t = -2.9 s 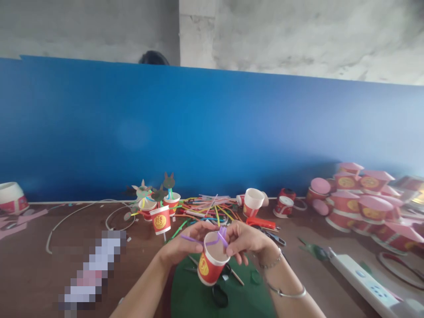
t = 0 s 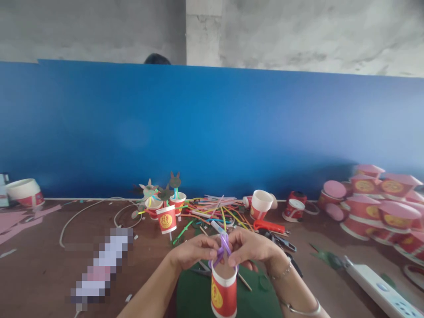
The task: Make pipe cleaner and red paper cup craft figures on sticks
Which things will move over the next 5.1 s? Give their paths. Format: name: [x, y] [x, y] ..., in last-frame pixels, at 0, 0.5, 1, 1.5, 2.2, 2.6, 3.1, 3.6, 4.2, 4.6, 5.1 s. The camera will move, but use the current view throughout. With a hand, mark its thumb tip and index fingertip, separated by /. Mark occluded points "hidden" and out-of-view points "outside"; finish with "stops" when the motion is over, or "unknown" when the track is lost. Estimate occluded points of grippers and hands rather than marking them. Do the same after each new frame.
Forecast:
red paper cup with purple straws: [224, 288] [230, 293] [227, 289] [223, 291] [220, 281] [220, 271] [216, 236] [204, 219] [189, 219] stops
left hand: [217, 256]/[221, 263] [221, 261]/[225, 261] [219, 256]/[220, 262] [218, 254]/[219, 259] [222, 241]/[225, 249] [222, 236]/[217, 247] [227, 247]/[219, 217] [215, 226]/[205, 213] [179, 218]/[176, 207] [190, 223]/[194, 220] [206, 238]/[215, 227]
right hand: [228, 267]/[227, 265] [224, 262]/[227, 264] [224, 260]/[224, 261] [223, 262]/[220, 259] [220, 252]/[215, 251] [219, 244]/[228, 247] [223, 216]/[226, 224] [210, 243]/[209, 220] [189, 233]/[190, 223] [209, 230]/[206, 228] [222, 256]/[218, 235]

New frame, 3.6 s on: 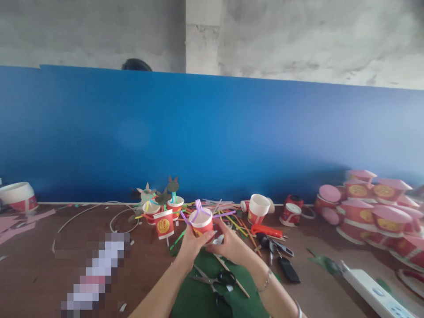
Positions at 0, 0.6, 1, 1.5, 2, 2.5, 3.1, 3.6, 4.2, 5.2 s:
red paper cup with purple straws: [201, 223] [188, 223] [188, 226] stops
black-handled scissors: [216, 283] [216, 283] [216, 283] [216, 283] [203, 278] [192, 261] [184, 252] hidden hidden [188, 249]
small tape roll: hidden hidden hidden [218, 246] [223, 241] [223, 239] [234, 245] [216, 272] [212, 266] [213, 268]
wooden stick: [233, 276] [233, 276] [233, 276] [233, 276] hidden hidden [217, 251] stops
large thin white tape ring: [236, 253] [236, 253] [236, 253] hidden hidden hidden [244, 243] [239, 247] stops
left hand: [213, 230]/[203, 217] [177, 222]/[174, 211] [187, 228]/[192, 224] [204, 243]/[213, 232] outside/[251, 300] outside/[241, 305] [207, 276]/[214, 275] [192, 268]/[208, 258] [192, 267]/[206, 256] [204, 278]/[217, 273]
right hand: [208, 248]/[207, 224] [187, 238]/[188, 227] [207, 235]/[204, 233] [220, 261]/[216, 240] [229, 250]/[224, 243] [230, 249]/[224, 242] [229, 244]/[229, 246] [218, 283]/[215, 268] [221, 255]/[217, 247] [238, 218]/[236, 223]

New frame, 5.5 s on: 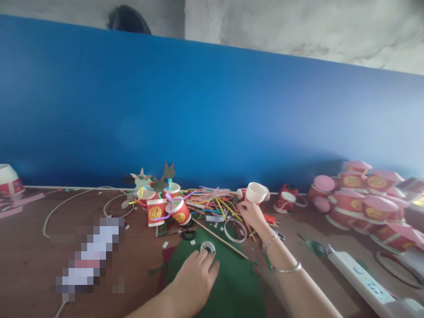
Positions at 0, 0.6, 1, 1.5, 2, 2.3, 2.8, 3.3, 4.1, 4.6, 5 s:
white pen with red end: hidden hidden hidden hidden hidden hidden [225, 219] [223, 215] [214, 226] [213, 229] [215, 233]
left hand: [214, 278]/[218, 264] [225, 289]/[224, 259] [231, 295]/[224, 259] [232, 294]/[227, 261] [233, 293]/[227, 263] [232, 293]/[227, 262] [234, 293]/[226, 262] [225, 280]/[226, 253] [212, 277]/[224, 251] [216, 267]/[220, 248] [215, 273]/[219, 253]
right hand: [240, 207]/[236, 210] [206, 208]/[202, 211] [196, 204]/[193, 201] [207, 202]/[205, 201] [213, 208]/[209, 209] [212, 209]/[211, 208] [225, 210]/[219, 206] [217, 208]/[216, 215] [204, 226]/[210, 231] [200, 229]/[202, 235] [202, 230]/[202, 235]

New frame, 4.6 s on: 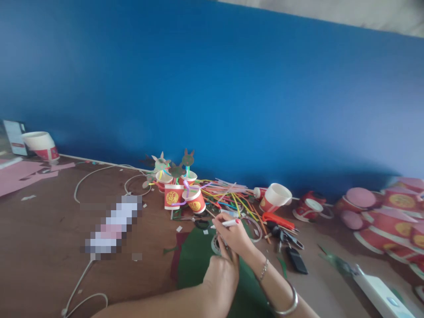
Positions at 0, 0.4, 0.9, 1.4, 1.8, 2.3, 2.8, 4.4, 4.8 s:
small tape roll: [219, 245] [219, 244] [219, 244] [218, 243] [217, 244] [218, 246] [218, 245] [217, 238] [225, 237]
white pen with red end: [228, 223] [229, 227] [230, 226] [229, 226] [218, 221] [206, 221] [205, 219] [238, 228] [245, 243]
left hand: [226, 260]/[231, 242] [224, 265]/[230, 247] [223, 269]/[233, 248] [222, 267]/[229, 247] [220, 266]/[232, 246] [220, 269]/[233, 248] [222, 267]/[234, 246] [221, 254]/[222, 252] [222, 245]/[219, 247]
right hand: [215, 221]/[215, 227] [216, 222]/[215, 227] [217, 221]/[216, 225] [217, 222]/[216, 225] [210, 219]/[216, 228] [201, 227]/[210, 234] [201, 225]/[209, 231] [226, 224]/[231, 235] [231, 233]/[235, 245]

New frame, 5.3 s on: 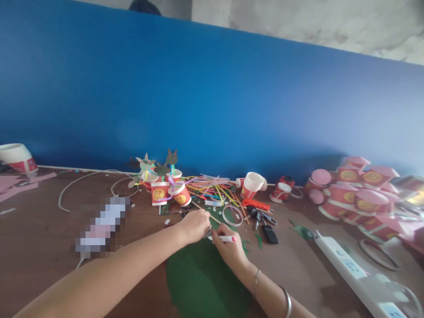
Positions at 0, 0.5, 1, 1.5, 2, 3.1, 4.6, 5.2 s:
small tape roll: [207, 231] [205, 232] [206, 233] [206, 231] [206, 233] [205, 234] [200, 221] [210, 227]
white pen with red end: [223, 238] [199, 266] [195, 255] [196, 254] [208, 259] [225, 223] [228, 218] [229, 219]
left hand: [208, 229]/[203, 234] [208, 229]/[206, 232] [207, 229]/[206, 231] [208, 230]/[207, 231] [207, 230]/[206, 232] [208, 232]/[209, 232] [200, 226]/[199, 207] [207, 236]/[211, 212]
right hand: [212, 229]/[217, 241] [198, 262]/[191, 259] [198, 248]/[193, 247] [198, 246]/[192, 240] [207, 253]/[197, 246] [221, 226]/[213, 229] [221, 212]/[216, 212] [221, 212]/[216, 212]

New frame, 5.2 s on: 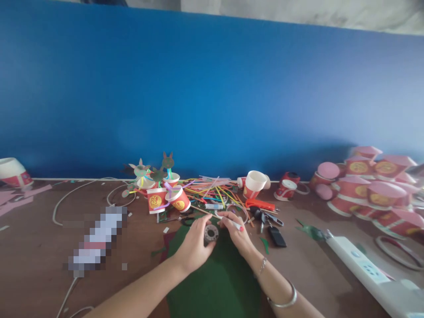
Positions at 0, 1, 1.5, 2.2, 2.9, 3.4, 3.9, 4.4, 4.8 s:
small tape roll: [211, 233] [192, 242] stops
white pen with red end: [231, 223] [230, 222] [230, 222] [207, 233] [199, 225] [186, 226] [189, 244] [203, 251] [204, 236]
left hand: [208, 242]/[211, 217] [192, 253]/[191, 223] [191, 251]/[192, 224] [191, 252]/[190, 223] [191, 251]/[188, 220] [193, 251]/[190, 223] [189, 252]/[189, 220] [194, 250]/[190, 220] [194, 252]/[190, 221]
right hand: [222, 217]/[217, 216] [221, 217]/[217, 217] [222, 215]/[219, 215] [199, 233]/[202, 240] [196, 231]/[200, 238] [190, 234]/[189, 239] [193, 245]/[189, 243] [197, 245]/[196, 251] [196, 236]/[199, 242]

